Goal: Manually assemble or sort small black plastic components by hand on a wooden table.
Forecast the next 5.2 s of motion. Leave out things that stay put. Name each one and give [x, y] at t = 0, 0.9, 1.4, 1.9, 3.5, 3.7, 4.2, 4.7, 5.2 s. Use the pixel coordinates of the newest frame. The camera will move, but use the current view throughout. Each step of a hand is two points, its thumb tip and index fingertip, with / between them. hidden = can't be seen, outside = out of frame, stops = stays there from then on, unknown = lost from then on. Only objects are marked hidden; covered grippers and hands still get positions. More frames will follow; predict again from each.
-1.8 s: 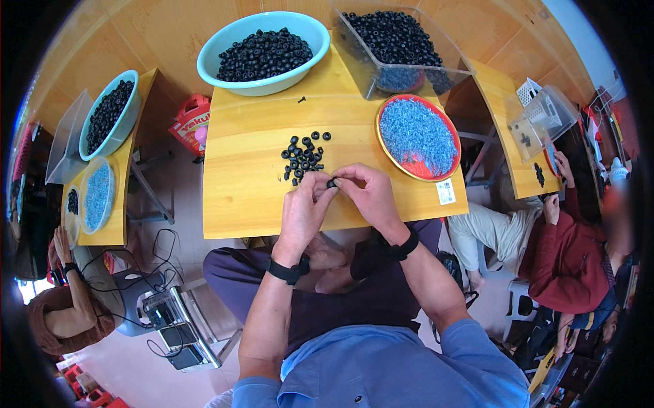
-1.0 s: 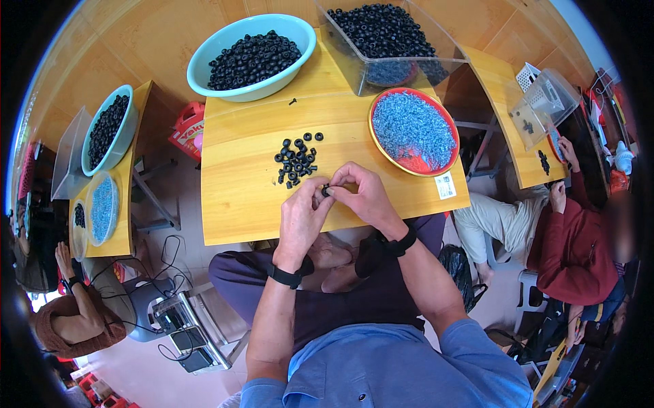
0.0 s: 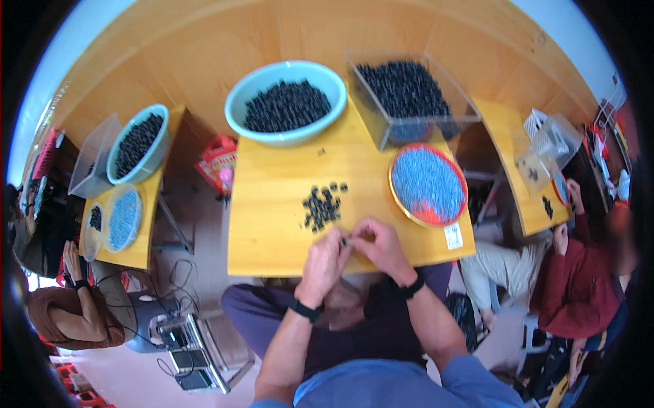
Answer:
black plastic ring: hidden hidden hidden [325, 220] [341, 232] [347, 234] [347, 235] [346, 235] [342, 237]
left hand: [350, 244]/[344, 236] [364, 247]/[351, 253] [366, 255]/[347, 263] [364, 253]/[349, 262] [342, 237]/[338, 230] [347, 238]/[343, 231] [348, 239]/[344, 232] [348, 240]/[344, 233] [342, 242]/[339, 234]
right hand: [351, 240]/[356, 237] [349, 195]/[346, 185] [337, 219]/[333, 219] [333, 220]/[328, 217] [365, 250]/[362, 242] [415, 213]/[412, 209] [420, 210]/[415, 209] [414, 218]/[413, 213] [350, 243]/[353, 237]

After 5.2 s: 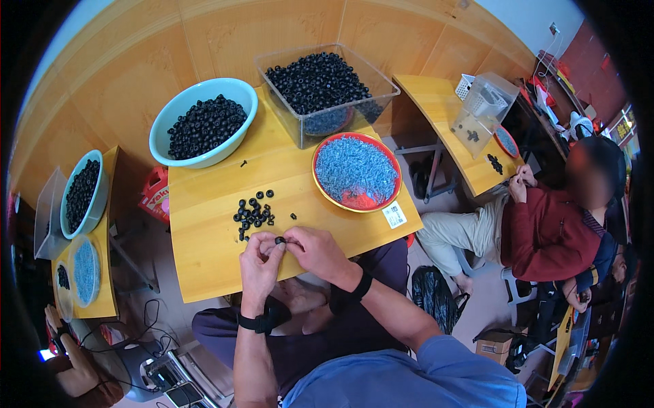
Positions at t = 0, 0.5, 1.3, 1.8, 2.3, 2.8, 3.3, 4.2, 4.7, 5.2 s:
small black plastic insert: [293, 215] [293, 215] [293, 215] [293, 215] [293, 215] [290, 222] [288, 229] [286, 234] hidden hidden
right hand: [288, 244]/[289, 238] [289, 242]/[288, 234] [296, 230]/[296, 227] [297, 233]/[296, 230] [301, 224]/[301, 221] [300, 213]/[301, 211] [291, 227]/[289, 223] [294, 235]/[292, 227] stops

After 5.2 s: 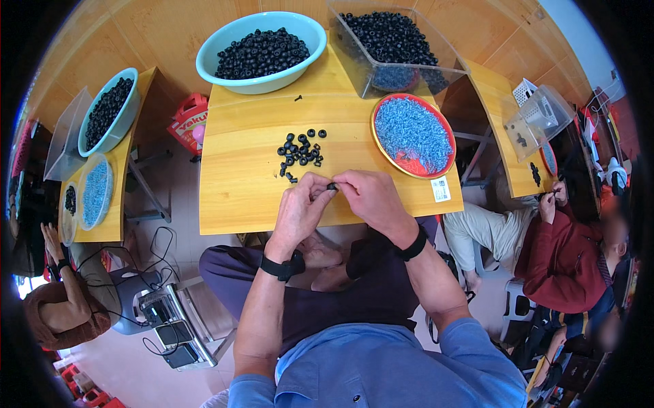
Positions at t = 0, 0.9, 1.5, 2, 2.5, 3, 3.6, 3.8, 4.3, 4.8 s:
black plastic ring: [331, 186] [331, 184] [329, 188] [329, 188] [329, 191] [331, 194] [327, 106] hidden hidden hidden
left hand: [332, 191]/[326, 185] [333, 191]/[328, 177] [334, 196]/[330, 179] [332, 195]/[328, 177] [331, 195]/[330, 179] [331, 200]/[329, 188] [338, 194]/[334, 182] [334, 196]/[332, 191] [334, 186]/[331, 183] [300, 178]/[297, 179]
right hand: [342, 183]/[338, 179] [339, 179]/[339, 171] [334, 189]/[337, 182] [334, 190]/[338, 185] [334, 191]/[338, 188] [332, 196]/[338, 192] [338, 131]/[337, 116] [324, 160]/[318, 120] outside [345, 188]/[345, 178]

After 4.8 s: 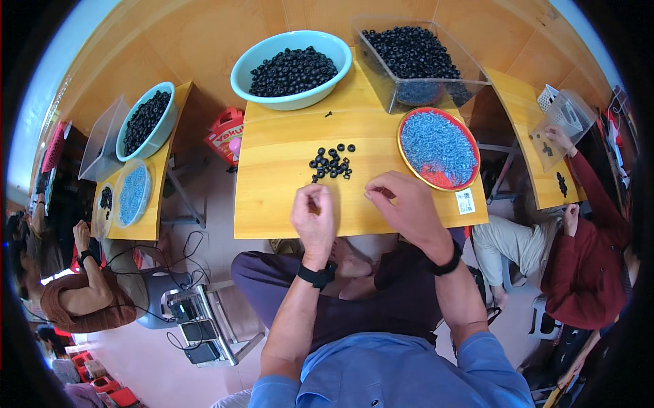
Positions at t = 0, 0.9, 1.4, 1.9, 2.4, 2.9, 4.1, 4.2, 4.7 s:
black plastic ring: hidden [341, 184] [353, 191] stops
left hand: [332, 190]/[329, 190] [334, 190]/[332, 182] [350, 199]/[349, 187] stops
right hand: [372, 199]/[372, 189] [347, 187]/[346, 180] [358, 193]/[352, 189] [359, 198]/[355, 194] [446, 174]/[442, 169] [451, 177]/[449, 174] [445, 178]/[440, 175] [445, 177]/[441, 174] [450, 171]/[448, 169]

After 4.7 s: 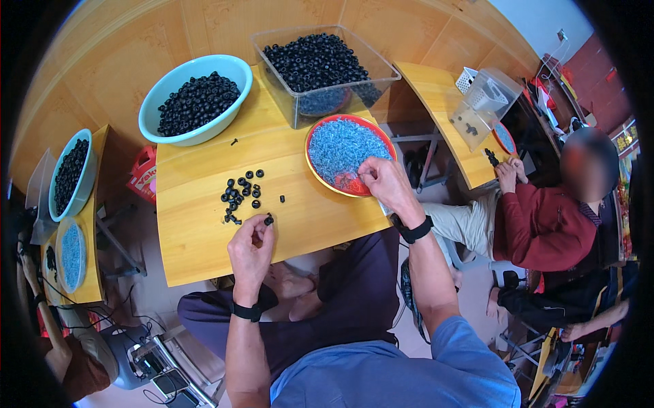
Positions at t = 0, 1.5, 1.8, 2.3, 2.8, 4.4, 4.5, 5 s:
small bluish metal spring: hidden hidden hidden [351, 174] [302, 208] [279, 218] [280, 218] hidden
right hand: [367, 174]/[364, 172] [377, 175]/[372, 172] [369, 179]/[362, 177] [358, 176]/[353, 171] [305, 208]/[305, 202] [283, 216]/[286, 214] [283, 216]/[284, 213] [281, 222]/[283, 219]

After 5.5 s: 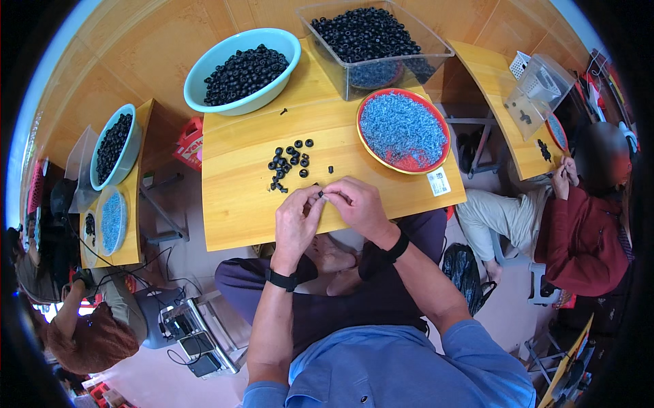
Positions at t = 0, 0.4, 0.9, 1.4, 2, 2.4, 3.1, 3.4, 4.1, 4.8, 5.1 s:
black plastic ring: [321, 194] [320, 191] [296, 180] [310, 175] [306, 165] [309, 164] [303, 172] [301, 175] [299, 181] [303, 187] [315, 189]
left hand: [323, 199]/[319, 188] [320, 198]/[316, 187] [298, 185]/[295, 177] [312, 180]/[309, 172] [310, 171]/[307, 163] [311, 171]/[308, 162] [304, 179]/[302, 171] [303, 180]/[301, 174] [301, 186]/[298, 178] [305, 191]/[301, 185] [315, 194]/[310, 186]
right hand: [328, 195]/[331, 192] [328, 195]/[327, 183] [331, 183]/[330, 180] [344, 167]/[341, 166] [351, 183]/[350, 180] [352, 181]/[351, 178] [348, 191]/[350, 187] [353, 194]/[355, 193] [345, 198]/[345, 196] [322, 189]/[322, 184] [329, 187]/[328, 183]

